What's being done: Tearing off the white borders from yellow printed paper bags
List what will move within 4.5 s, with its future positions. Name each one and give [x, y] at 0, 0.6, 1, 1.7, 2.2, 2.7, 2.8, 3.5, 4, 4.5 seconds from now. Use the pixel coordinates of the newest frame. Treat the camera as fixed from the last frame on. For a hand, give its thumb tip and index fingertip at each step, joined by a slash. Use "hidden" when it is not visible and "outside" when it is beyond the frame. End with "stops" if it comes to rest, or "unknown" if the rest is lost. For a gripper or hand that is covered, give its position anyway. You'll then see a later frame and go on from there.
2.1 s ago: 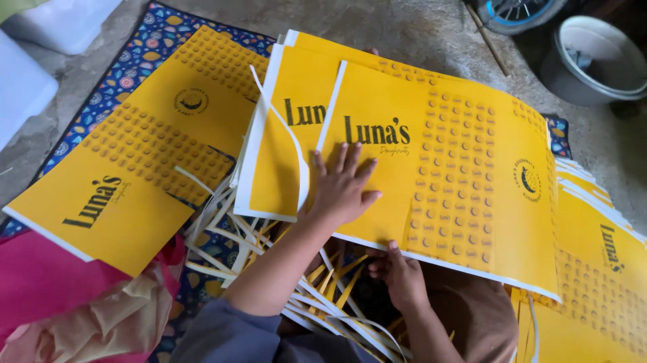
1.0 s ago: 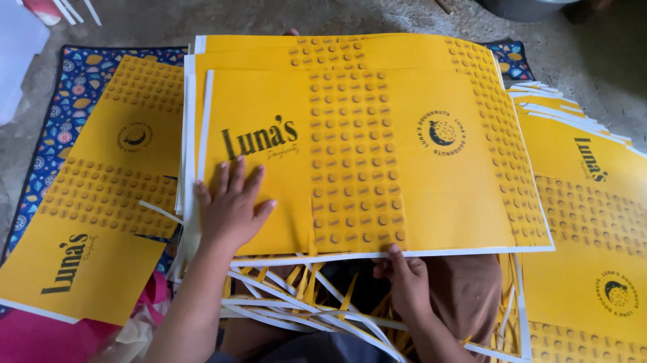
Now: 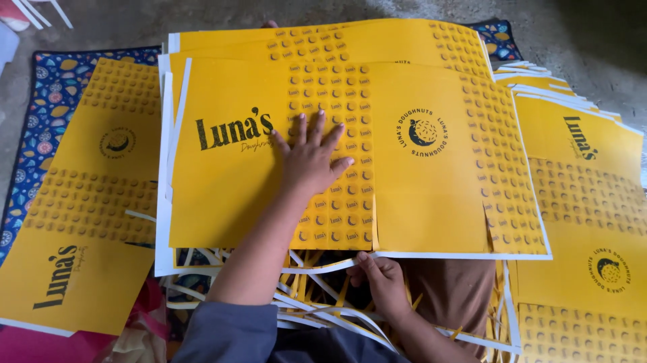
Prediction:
yellow Luna's printed paper sheet: [354, 156] [357, 158] [342, 164] [281, 170] [277, 165] [248, 157] [233, 157] [236, 137] [235, 136] [231, 143]
white paper border strip: [364, 259] [375, 271] [383, 264] [343, 271] [347, 279] [322, 262] [310, 263] [299, 278] [334, 313] [337, 308]
left hand: [354, 156]/[341, 123] [354, 155]/[341, 122] [331, 160]/[319, 127] [381, 172]/[373, 135] [381, 162]/[373, 126] [339, 164]/[337, 128] [325, 166]/[325, 130] [337, 149]/[317, 116] [324, 172]/[311, 135] [323, 196]/[314, 154]
right hand: [362, 256]/[352, 268] [372, 262]/[358, 278] [425, 248]/[397, 250] [375, 256]/[371, 251] [381, 261]/[360, 273] [417, 251]/[393, 244] [410, 250]/[389, 247] [358, 276]/[352, 293] [356, 273]/[341, 280] [361, 279]/[355, 297]

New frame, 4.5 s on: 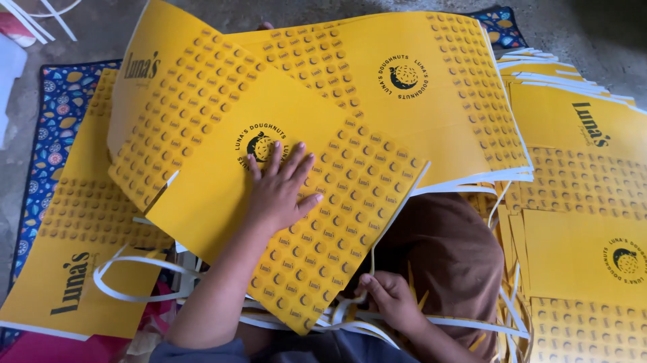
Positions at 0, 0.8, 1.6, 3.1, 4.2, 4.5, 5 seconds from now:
yellow Luna's printed paper sheet: [227, 146] [227, 153] [228, 154] [228, 150] [219, 168] [218, 166] [262, 176]
white paper border strip: [342, 308] [337, 305] [357, 305] [347, 286] [368, 306] [401, 327] [403, 331]
left hand: [322, 195]/[311, 154] [318, 214]/[314, 170] [315, 216]/[313, 171] [312, 212]/[311, 174] [323, 143]/[296, 118] [320, 140]/[294, 117] [388, 160]/[362, 133]
right hand: [365, 277]/[359, 296] [375, 259]/[370, 275] [393, 232]/[387, 246] [437, 211]/[425, 203] [371, 264]/[358, 256] [417, 258]/[427, 228] [469, 257]/[504, 230]

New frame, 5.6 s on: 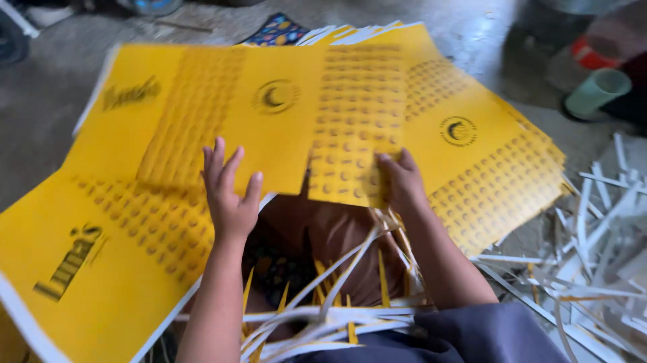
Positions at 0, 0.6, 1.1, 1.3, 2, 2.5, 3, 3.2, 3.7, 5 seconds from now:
yellow Luna's printed paper sheet: [243, 121] [437, 90] [262, 151] stops
yellow Luna's printed paper sheet: [162, 227] [162, 227] [162, 227] [162, 227] [162, 227] [162, 227] [162, 227] [162, 227] [105, 192] [103, 177]
left hand: [257, 175]/[241, 151] [286, 184]/[274, 162] [280, 200]/[267, 172] [235, 232]/[216, 205] [127, 344]/[86, 331] [141, 345]/[113, 324] [112, 336]/[109, 331] [86, 337]/[88, 340] [95, 347]/[88, 332] [151, 318]/[122, 303]
right hand: [380, 157]/[383, 153] [485, 206]/[503, 210] [475, 212]/[479, 202] [461, 193]/[479, 188] [188, 282]/[153, 271] [204, 266]/[180, 261] [187, 278]/[158, 269] [168, 272]/[149, 276] [167, 267]/[162, 267] [154, 268]/[158, 251]

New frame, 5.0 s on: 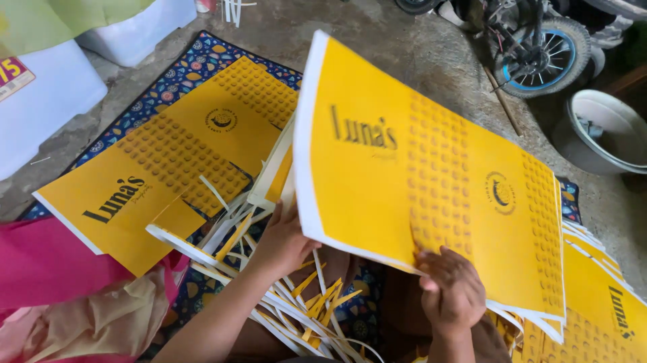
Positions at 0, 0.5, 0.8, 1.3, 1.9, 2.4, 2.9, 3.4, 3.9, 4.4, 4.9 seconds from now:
yellow Luna's printed paper sheet: [455, 187] [427, 204] [428, 204] [453, 211] [457, 223] [456, 219] [462, 231] [465, 235] [469, 243] [476, 234] [477, 233]
white paper border strip: hidden hidden hidden hidden [334, 290] [331, 289] [337, 292] [342, 311] [337, 309] [344, 300] [416, 306]
left hand: [317, 249]/[322, 220] [302, 196]/[303, 181] [281, 213]/[292, 205] [342, 284]/[340, 274] [295, 206]/[289, 227] [288, 212]/[291, 229] [326, 248]/[319, 261] [328, 262]/[321, 274] [332, 276]/[322, 290] [321, 258]/[322, 259] [371, 236]/[370, 217]
right hand: [425, 283]/[425, 268] [408, 292]/[412, 283] [414, 275]/[420, 267] [405, 265]/[410, 235] [392, 277]/[396, 241] [381, 270]/[387, 236] [383, 251]/[393, 226] [386, 247]/[397, 223] [390, 244]/[407, 221] [409, 274]/[406, 256] [364, 292]/[342, 297]

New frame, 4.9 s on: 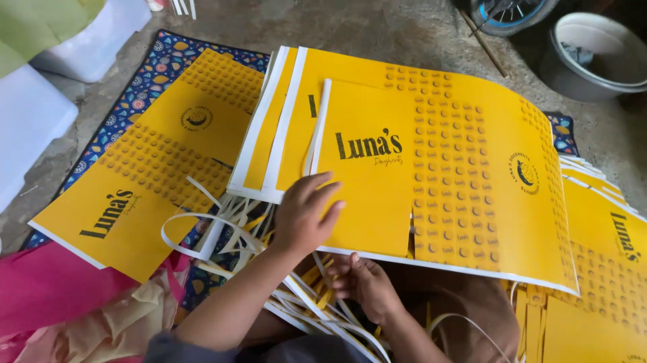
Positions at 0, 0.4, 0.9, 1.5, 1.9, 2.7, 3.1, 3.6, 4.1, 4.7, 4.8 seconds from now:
yellow Luna's printed paper sheet: [460, 179] [462, 182] [462, 181] [458, 177] [459, 180] [458, 177] [453, 170] [453, 170] [448, 174] [422, 174] [420, 174]
white paper border strip: [404, 260] [411, 262] [409, 263] [404, 256] [401, 257] [403, 257] [400, 254] [400, 254] [395, 256] [392, 254] [390, 255]
left hand: [341, 198]/[337, 180] [370, 175]/[367, 152] [370, 175]/[368, 152] [371, 173]/[367, 153] [372, 175]/[368, 153] [372, 175]/[367, 153] [372, 175]/[367, 153] [372, 175]/[366, 153] [362, 178]/[360, 156] [314, 165]/[315, 149] [326, 161]/[327, 146]
right hand: [352, 256]/[332, 265] [355, 248]/[337, 258] [353, 257]/[337, 270] [334, 253]/[323, 263] [335, 251]/[318, 262] [330, 255]/[322, 269] [327, 254]/[320, 263] [332, 258]/[328, 261] [356, 251]/[350, 255] [381, 246]/[365, 256] [376, 247]/[363, 258]

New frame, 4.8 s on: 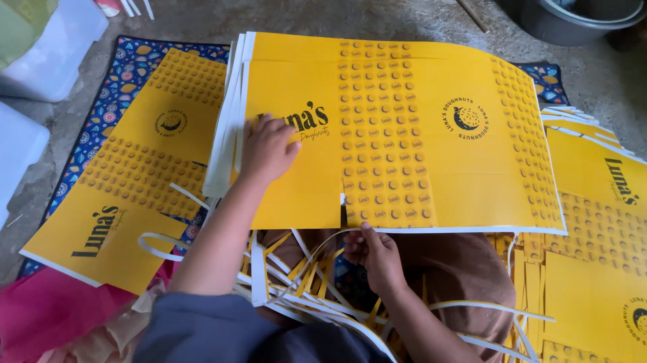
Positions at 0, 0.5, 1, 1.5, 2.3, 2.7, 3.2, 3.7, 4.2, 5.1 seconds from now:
yellow Luna's printed paper sheet: [399, 143] [394, 141] [376, 150] [378, 152] [373, 149] [334, 153] [324, 152] [321, 144] [293, 148] [292, 149]
white paper border strip: [379, 230] [370, 231] [369, 243] [368, 250] [371, 266] [330, 245] [339, 248] [342, 267] [331, 270] [335, 254]
left hand: [302, 144]/[302, 128] [344, 142]/[339, 115] [323, 147]/[320, 120] [321, 148]/[320, 122] [317, 142]/[315, 118] [266, 144]/[268, 120] [374, 171]/[375, 134] [379, 164]/[380, 131] [341, 165]/[341, 132] [339, 163]/[339, 131]
right hand: [364, 224]/[353, 236] [354, 240]/[344, 253] [378, 232]/[362, 239] [375, 238]/[361, 244] [393, 250]/[379, 258] [404, 240]/[397, 260] [381, 245]/[371, 248] [379, 248]/[363, 258] [383, 242]/[373, 256] [399, 247]/[388, 248]

